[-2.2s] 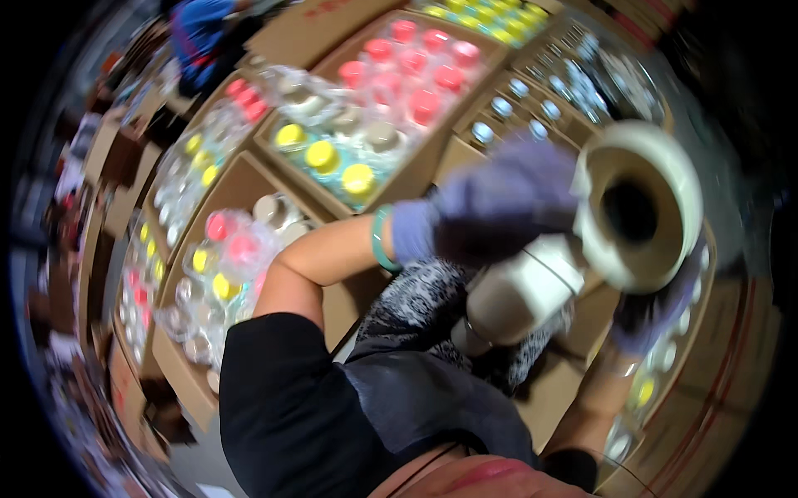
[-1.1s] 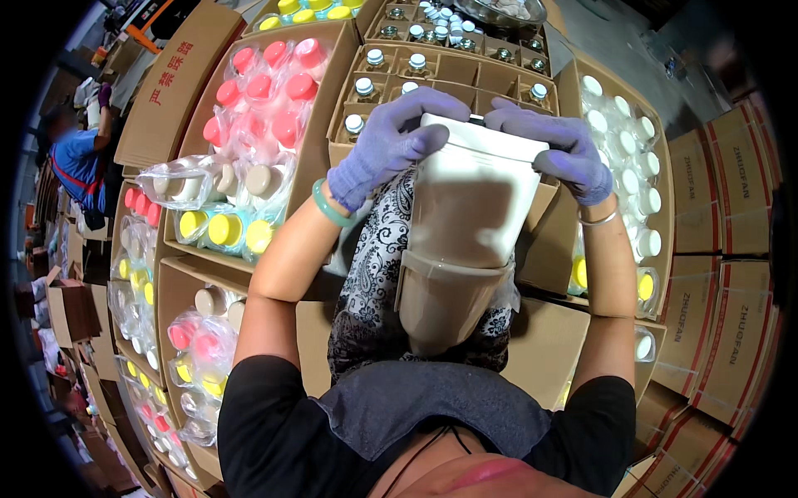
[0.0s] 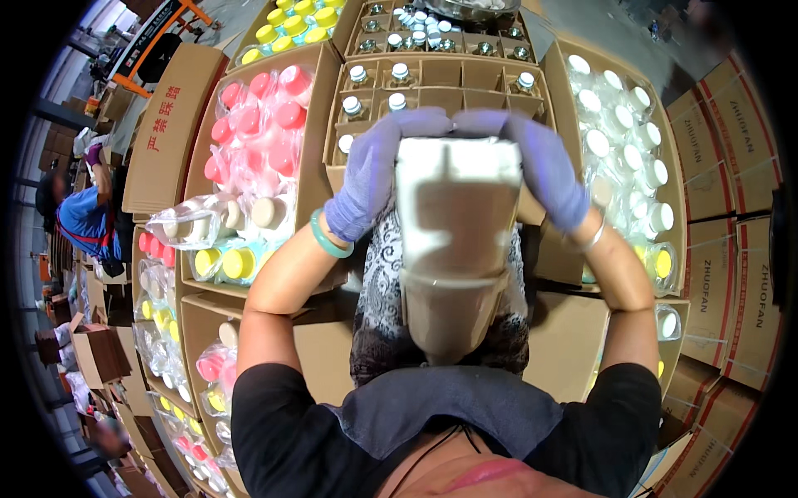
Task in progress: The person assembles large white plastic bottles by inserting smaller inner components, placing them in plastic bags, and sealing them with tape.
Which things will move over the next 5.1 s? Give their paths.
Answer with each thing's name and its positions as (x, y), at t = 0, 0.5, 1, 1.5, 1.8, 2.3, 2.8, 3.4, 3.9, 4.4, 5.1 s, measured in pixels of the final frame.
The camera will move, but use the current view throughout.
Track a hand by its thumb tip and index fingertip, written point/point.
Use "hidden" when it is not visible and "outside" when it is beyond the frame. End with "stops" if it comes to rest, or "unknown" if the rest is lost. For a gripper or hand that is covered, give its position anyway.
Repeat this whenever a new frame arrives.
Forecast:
white thermos shell with pale handle: (455, 249) (451, 241) (457, 236) (452, 241) (459, 239) (457, 233) (451, 244) (447, 237) (441, 245) (433, 316) (451, 318)
white screw-on base with black center: (458, 152) (451, 146) (466, 136) (437, 140) (437, 144) (457, 138) (429, 152) (419, 142) (420, 139) (479, 208) (510, 217)
left hand: (382, 108)/(432, 111) (392, 121)/(419, 107) (409, 128)/(439, 113) (389, 103)/(428, 110) (417, 129)/(446, 121) (353, 99)/(400, 100) (452, 143)/(461, 123) (430, 139)/(447, 123) (446, 159)/(456, 138) (428, 176)/(470, 151) (440, 172)/(465, 152)
right hand: (524, 133)/(482, 108) (520, 133)/(482, 113) (485, 136)/(466, 111) (464, 153)/(445, 131) (463, 181)/(444, 146) (495, 144)/(480, 114) (446, 177)/(419, 139) (469, 163)/(442, 141) (438, 151)/(422, 136) (522, 229)/(473, 192) (503, 222)/(501, 202)

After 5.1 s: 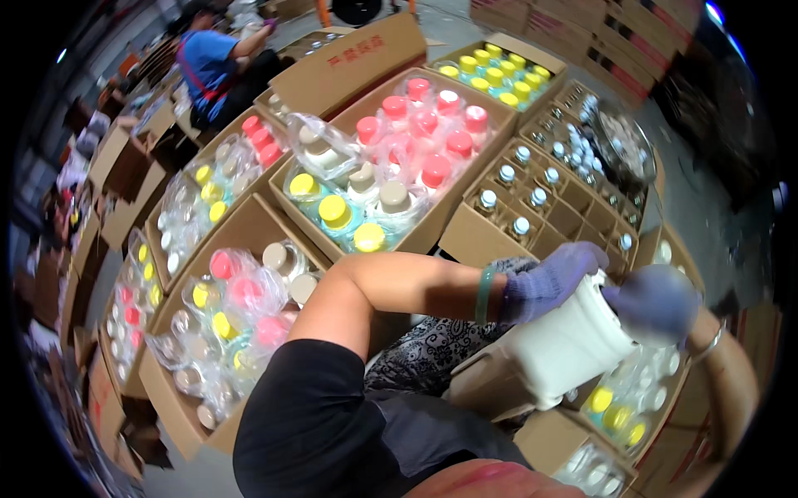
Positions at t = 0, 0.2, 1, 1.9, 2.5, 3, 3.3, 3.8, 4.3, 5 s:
white thermos shell with pale handle: (536, 357) (550, 360) (557, 367) (531, 309) (555, 314) (555, 314) (555, 314) (557, 311) (545, 315) (426, 285)
white screw-on base with black center: (607, 311) (610, 321) (601, 329) (570, 245) (597, 257) (597, 257) (597, 257) (597, 256) (587, 244) hidden
clear plastic bag: hidden hidden hidden (567, 338) (595, 207) (600, 242) (593, 236) (562, 284) (547, 298) (426, 263)
left hand: (590, 262)/(602, 261) (599, 271)/(609, 263) (595, 286)/(614, 277) (545, 215)/(554, 205) (585, 205)/(583, 183) (557, 214)/(557, 201) (566, 223)/(565, 216) (499, 357)/(509, 335) (476, 376)/(475, 360) (363, 317)/(380, 252)
right hand: (616, 305)/(612, 298) (605, 303)/(611, 309) (603, 328)/(611, 316) (579, 321)/(576, 299) (618, 214)/(625, 199) (630, 266)/(631, 260) (628, 258)/(630, 253) (580, 370)/(584, 364) (527, 391)/(531, 384) (517, 230)/(492, 207)

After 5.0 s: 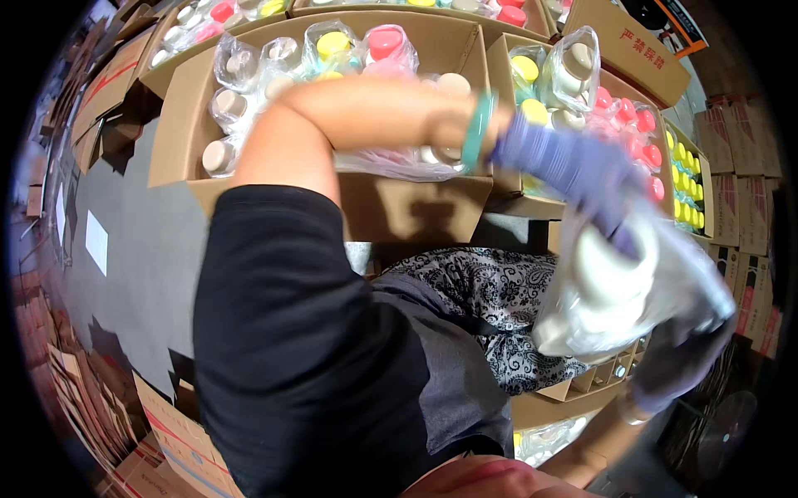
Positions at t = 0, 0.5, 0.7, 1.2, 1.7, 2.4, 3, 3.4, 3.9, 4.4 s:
white thermos shell with pale handle: (605, 286) (487, 10) (452, 15) (454, 50) stops
clear plastic bag: (630, 280) (519, 16) (478, 24) (456, 44) stops
white thermos shell with beige handle: (453, 87) (453, 87) (453, 87) (453, 87) (453, 87) (457, 100) (597, 142) (658, 282) (592, 371) (548, 412)
clear plastic bag: hidden hidden hidden hidden (424, 111) (438, 100) (677, 163) (679, 259) (561, 334) (532, 323)
left hand: (602, 281)/(622, 238) outside outside (439, 45)/(444, 28) (432, 126)/(431, 121) (455, 93)/(442, 96) unknown
right hand: (689, 343)/(689, 312) (633, 30)/(623, 34) (553, 33)/(546, 36) (586, 248)/(579, 234) (570, 335)/(564, 314) (563, 357)/(557, 336) (499, 206)/(583, 187) (608, 329)/(635, 329) (567, 397)/(576, 382) outside/(577, 492)

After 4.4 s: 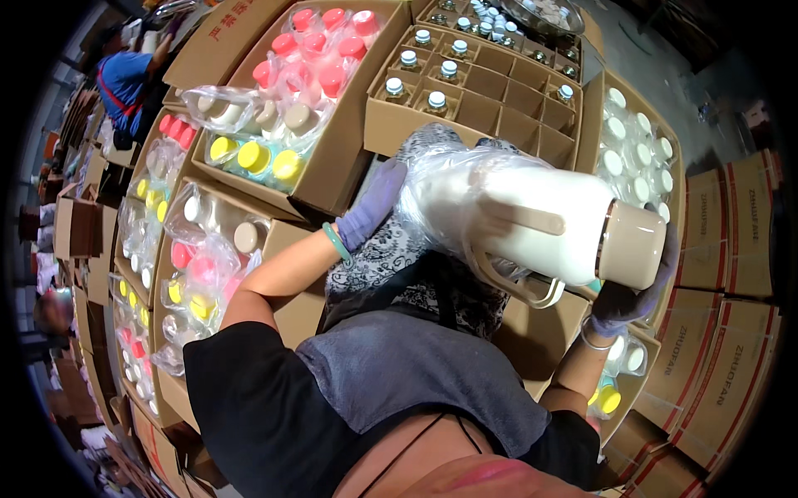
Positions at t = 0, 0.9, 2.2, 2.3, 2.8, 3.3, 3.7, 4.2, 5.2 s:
white thermos shell with beige handle: (536, 222) (472, 178) (455, 167) (467, 178) (463, 174) (463, 174) (463, 162) (463, 162) (478, 185)
beige screw-on base with black center: hidden (500, 91) (473, 71) (497, 87) (487, 73) (493, 72) (445, 66) (435, 68) (427, 53)
clear plastic bag: (449, 199) (505, 66) (486, 281) stops
silver glass vacuum liner: (562, 95) (562, 95) (562, 95) (562, 95) (562, 95) (562, 95) (562, 95) (561, 99) (507, 54)
left hand: (409, 175)/(413, 164) (499, 45)/(496, 35) (447, 48)/(462, 43) (461, 69)/(471, 51) (474, 81)/(467, 37) (469, 82)/(483, 33) (429, 46)/(433, 42) (438, 59)/(415, 35) (462, 57)/(474, 37)
right hand: (653, 261)/(665, 222) (523, 85)/(514, 69) (538, 67)/(512, 52) (528, 77)/(499, 70) (535, 81)/(509, 70) (543, 78)/(506, 64) (520, 84)/(527, 80) (558, 99)/(580, 86) (526, 44)/(511, 17)

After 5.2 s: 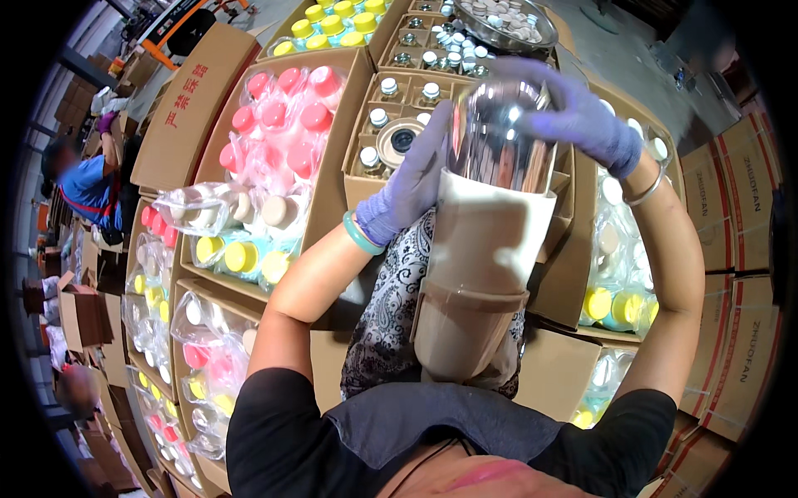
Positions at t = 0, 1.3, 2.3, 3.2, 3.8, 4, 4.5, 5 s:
white thermos shell with beige handle: (480, 274) (452, 315) (465, 308) (473, 267) (481, 278) (474, 274) (470, 267) (473, 276)
beige screw-on base with black center: (401, 142) (336, 142) (361, 176) (491, 158) (514, 177) (493, 167) (488, 159) (500, 171)
silver glass vacuum liner: (501, 137) hidden (501, 246) hidden hidden hidden hidden hidden
left hand: (446, 144)/(454, 104) (328, 183)/(324, 122) (383, 236)/(334, 166) (442, 135)/(470, 131) (471, 153)/(492, 155) (449, 129)/(480, 146) (450, 130)/(475, 137) (467, 150)/(486, 145)
right hand: (525, 125)/(499, 74) (406, 293)/(360, 262) (465, 242)/(463, 155) (533, 177)/(503, 140) (559, 168)/(513, 157) (540, 150)/(511, 149) (545, 142)/(507, 144) (547, 155)/(503, 147)

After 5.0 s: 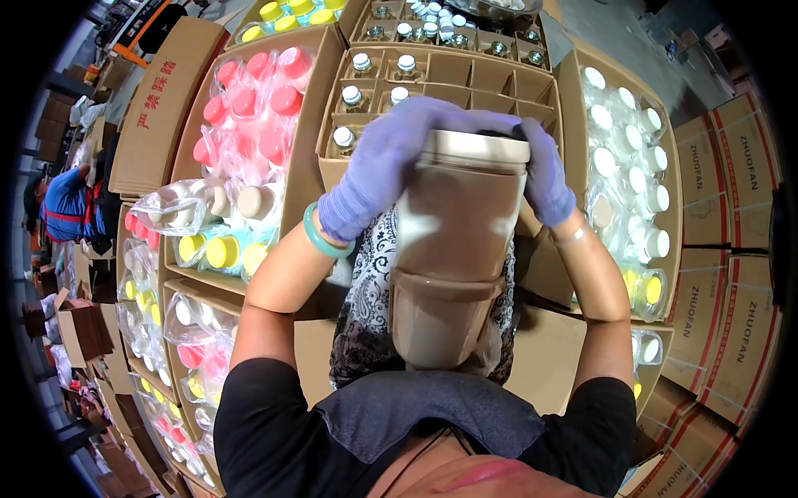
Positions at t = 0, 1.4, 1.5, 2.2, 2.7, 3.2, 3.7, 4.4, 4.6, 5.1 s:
white thermos shell with beige handle: (454, 259) (449, 264) (454, 264) (451, 265) (448, 264) (452, 265) (446, 279) (431, 268) (447, 276) (474, 332)
beige screw-on base with black center: (474, 147) (449, 151) (469, 151) (464, 152) (460, 153) (469, 161) (411, 161) (401, 170) (459, 174) (519, 259)
left hand: (433, 127)/(456, 118) (398, 125)/(422, 110) (393, 130)/(425, 108) (402, 122)/(430, 104) (369, 105)/(429, 105) (396, 102)/(452, 125) (396, 83)/(462, 123) (446, 169)/(461, 145) (451, 166)/(470, 150) (490, 210)/(517, 187)
right hand: (526, 127)/(476, 120) (564, 165)/(505, 120) (535, 131)/(486, 123) (538, 158)/(491, 133) (529, 141)/(476, 120) (500, 161)/(473, 138) (445, 187)/(412, 150) (448, 184)/(410, 158) (470, 171)/(441, 150) (504, 253)/(535, 216)

